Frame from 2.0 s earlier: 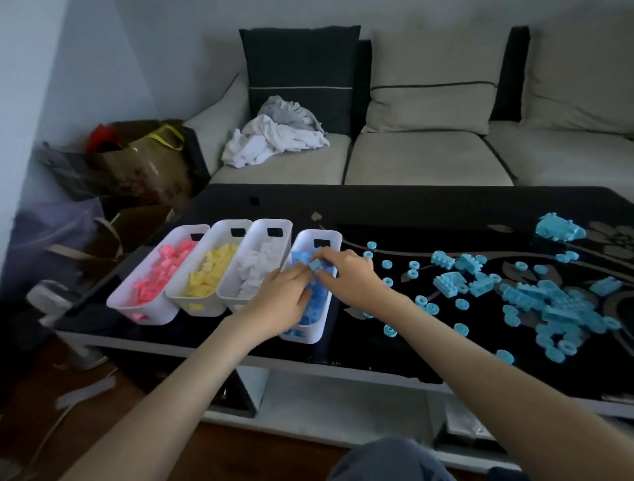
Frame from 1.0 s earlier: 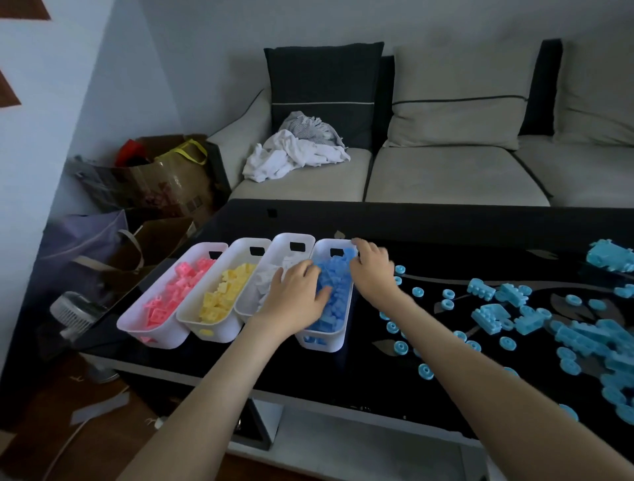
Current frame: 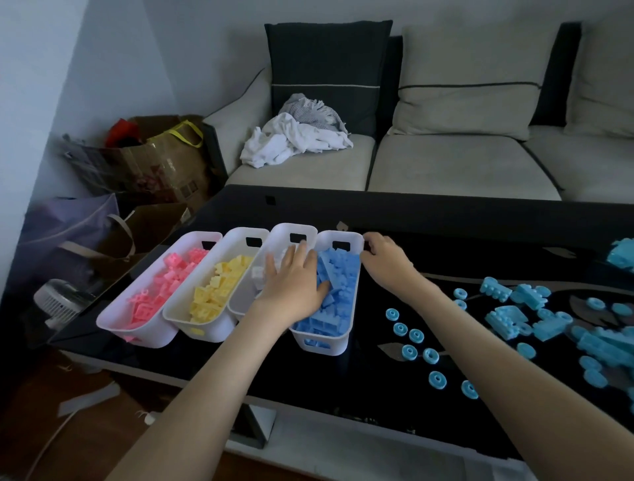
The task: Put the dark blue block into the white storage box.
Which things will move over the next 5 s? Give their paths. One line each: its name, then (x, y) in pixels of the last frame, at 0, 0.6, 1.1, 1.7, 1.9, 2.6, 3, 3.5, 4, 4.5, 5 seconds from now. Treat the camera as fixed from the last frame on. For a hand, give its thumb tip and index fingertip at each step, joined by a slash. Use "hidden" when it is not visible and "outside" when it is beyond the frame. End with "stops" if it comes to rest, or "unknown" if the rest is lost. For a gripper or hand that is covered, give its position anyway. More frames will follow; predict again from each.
large light blue block: (623, 254) (623, 254) (623, 254) (623, 254) (627, 254) outside outside outside stops
light blue block: (550, 326) (550, 326) (550, 326) (550, 326) (550, 326) (550, 326) (550, 326) (550, 316) (550, 305) hidden hidden
handful of light blue blocks: (507, 322) (507, 322) (507, 322) (507, 322) (507, 322) (507, 322) (507, 322) (507, 322) (494, 324) hidden hidden
left hand: (328, 275)/(313, 242) (506, 313)/(504, 289) (598, 350)/(592, 319) (603, 291)/(596, 273) (573, 262)/(572, 250) (572, 257)/(574, 253) (501, 299)/(506, 295) (449, 304)/(450, 267) (491, 314)/(484, 288) (519, 331)/(512, 322) (540, 277)/(507, 286)
right hand: (363, 247)/(362, 232) (505, 325)/(496, 302) outside outside outside outside outside (541, 326)/(496, 288) (551, 307)/(541, 294) outside (633, 377)/(625, 351)

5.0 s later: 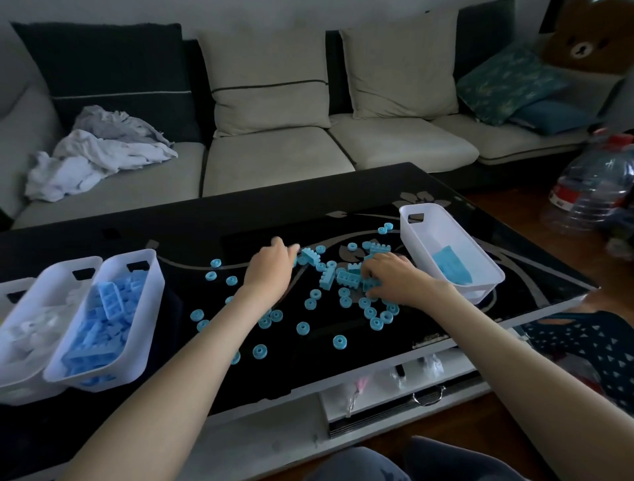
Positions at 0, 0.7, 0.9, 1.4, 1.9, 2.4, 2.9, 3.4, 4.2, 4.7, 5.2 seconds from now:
handful of light blue blocks: hidden (291, 263) (293, 259) (367, 232) (445, 247) (430, 238) (430, 238) (430, 238) (430, 238) hidden hidden
handful of light blue blocks: (351, 277) (336, 271) (336, 272) (421, 214) hidden hidden hidden hidden hidden hidden hidden
handful of light blue blocks: hidden hidden hidden (379, 257) (379, 257) (372, 263) (366, 264) (364, 254) (450, 225) hidden hidden
handful of light blue blocks: (310, 257) (310, 257) (310, 257) (310, 257) (310, 257) (307, 253) (318, 253) (331, 259) (352, 242) (337, 238) (332, 222)
left hand: (295, 241)/(280, 255) (293, 265)/(283, 253) (296, 258)/(282, 259) (379, 229)/(363, 238) (445, 244)/(440, 228) (351, 276)/(313, 265) (318, 255)/(312, 248) (331, 260)/(328, 254) (350, 243)/(348, 243) (339, 240)/(331, 238) (330, 224)/(330, 224)
right hand: (365, 290)/(361, 275) (342, 274)/(338, 267) (333, 280)/(337, 270) (418, 210)/(427, 209) (471, 213)/(461, 214) (385, 266)/(376, 254) (366, 263)/(355, 246) (368, 255)/(357, 252) (456, 217)/(450, 212) (385, 243)/(374, 217) (366, 221)/(364, 223)

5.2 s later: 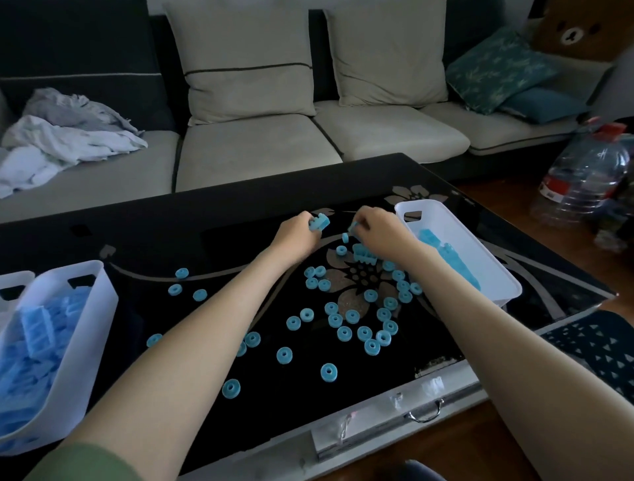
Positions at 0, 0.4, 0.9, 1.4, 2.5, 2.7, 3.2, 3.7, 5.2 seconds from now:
handful of light blue blocks: (318, 222) (345, 230) (318, 229) (447, 251) hidden hidden hidden hidden hidden
handful of light blue blocks: (364, 254) (362, 240) (373, 206) hidden hidden hidden hidden hidden hidden
light blue block: hidden hidden (367, 273) (367, 273) (421, 221) (436, 244) hidden hidden hidden
handful of light blue pieces: hidden hidden hidden hidden (399, 268) (399, 268) (383, 272) (379, 264) (489, 250)
left hand: (316, 226)/(316, 225) (337, 239)/(338, 235) (310, 235)/(303, 228) (452, 260)/(436, 240) (382, 301)/(357, 266) (399, 323)/(371, 272) (341, 284)/(339, 260) (329, 274)/(332, 264) (463, 230)/(464, 228)
right hand: (357, 222)/(355, 223) (351, 240)/(354, 240) (375, 202)/(379, 205) (470, 236)/(461, 228) (430, 230)/(436, 213) (452, 250)/(462, 223) (374, 267)/(384, 243) (372, 254)/(366, 252) (487, 234)/(479, 233)

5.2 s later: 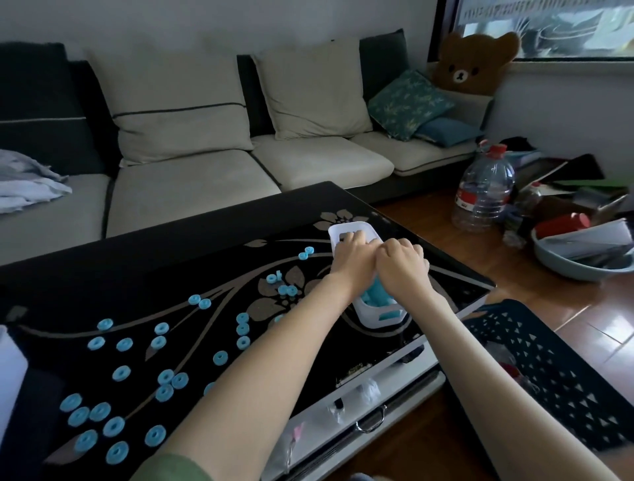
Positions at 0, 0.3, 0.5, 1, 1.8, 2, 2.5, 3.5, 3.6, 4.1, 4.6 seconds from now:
handful of light blue wheels: hidden hidden (87, 415) (87, 415) (93, 395) (96, 400) (111, 392) (341, 273) hidden hidden hidden
left hand: (371, 248)/(373, 246) (351, 246)/(350, 238) (293, 282)/(294, 273) (168, 416)/(154, 365) (113, 370)/(105, 370) (113, 369)/(112, 381) (136, 348)/(135, 369) (351, 269)/(336, 286) (341, 261)/(331, 279) (354, 270)/(347, 242) (184, 338)/(146, 316)
right hand: (387, 249)/(384, 249) (369, 238)/(368, 229) (296, 294)/(294, 271) (184, 421)/(179, 366) (145, 387)/(141, 367) (153, 371)/(158, 361) (157, 371)/(175, 360) (361, 243)/(364, 252) (348, 246)/(351, 246) (357, 267)/(346, 240) (237, 378)/(242, 318)

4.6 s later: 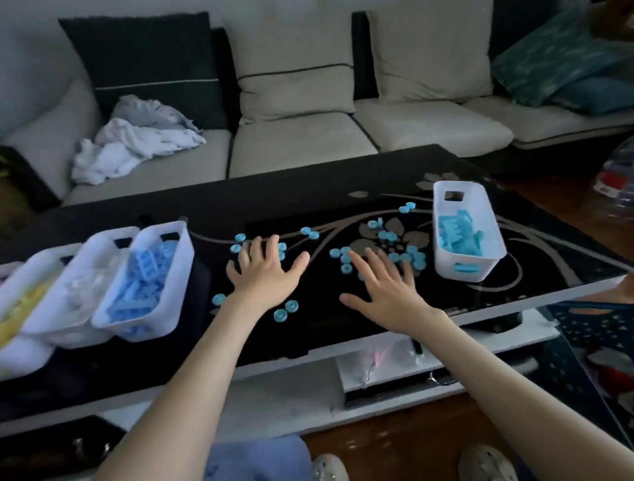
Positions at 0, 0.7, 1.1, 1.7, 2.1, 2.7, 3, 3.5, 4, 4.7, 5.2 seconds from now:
white storage box: (466, 231) (466, 231) (466, 231) (466, 231) (466, 231) (466, 231) (462, 227) (468, 240) (495, 241) stops
handful of light blue wheels: (357, 262) (354, 263) (348, 253) (376, 249) (434, 192) (485, 196) hidden hidden hidden hidden hidden
left hand: (305, 251)/(275, 232) (309, 276)/(299, 276) (308, 267)/(301, 276) (344, 250)/(339, 248) (402, 210)/(398, 217) (478, 232)/(465, 210) (443, 234)/(429, 224) (432, 249)/(443, 234) (409, 235)/(412, 223) (355, 255)/(345, 239) (356, 252)/(342, 248)
right hand: (341, 292)/(349, 247) (332, 266)/(338, 258) (334, 257)/(346, 261) (360, 249)/(362, 251) (429, 183)/(425, 200) (478, 182)/(483, 202) (450, 189)/(450, 208) (464, 203)/(454, 209) (465, 213)/(464, 212) (370, 243)/(392, 219) (374, 249)/(387, 234)

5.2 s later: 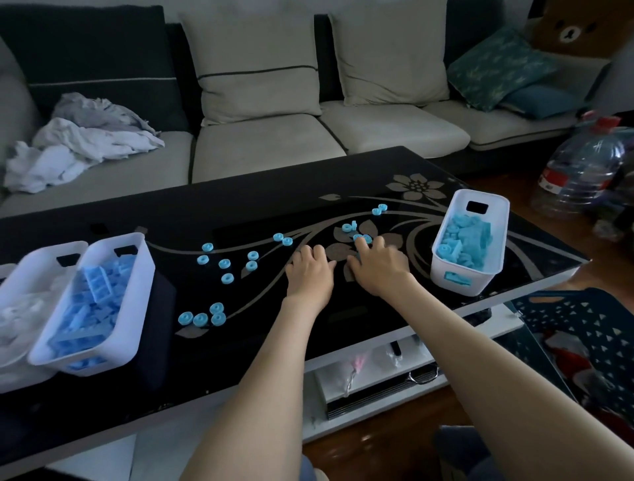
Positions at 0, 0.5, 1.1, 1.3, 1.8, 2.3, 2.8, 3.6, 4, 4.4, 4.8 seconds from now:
white storage box: (471, 243) (471, 243) (471, 243) (483, 244) (480, 261) (472, 259) (461, 258) (462, 253) stops
left hand: (333, 257)/(318, 254) (313, 253)/(305, 257) (390, 215)/(388, 231) (458, 227)/(446, 239) (410, 216)/(400, 228) (477, 212)/(464, 231) (457, 206)/(452, 229) (290, 267)/(272, 252) (236, 298)/(194, 285) (234, 277)/(224, 255) (238, 267)/(231, 262)
right hand: (350, 254)/(362, 237) (363, 253)/(364, 248) (410, 204)/(411, 199) (478, 225)/(471, 211) (420, 255)/(412, 253) (473, 241)/(463, 240) (452, 225)/(455, 237) (333, 261)/(349, 239) (334, 275)/(330, 255) (235, 267)/(243, 229) (244, 261)/(248, 251)

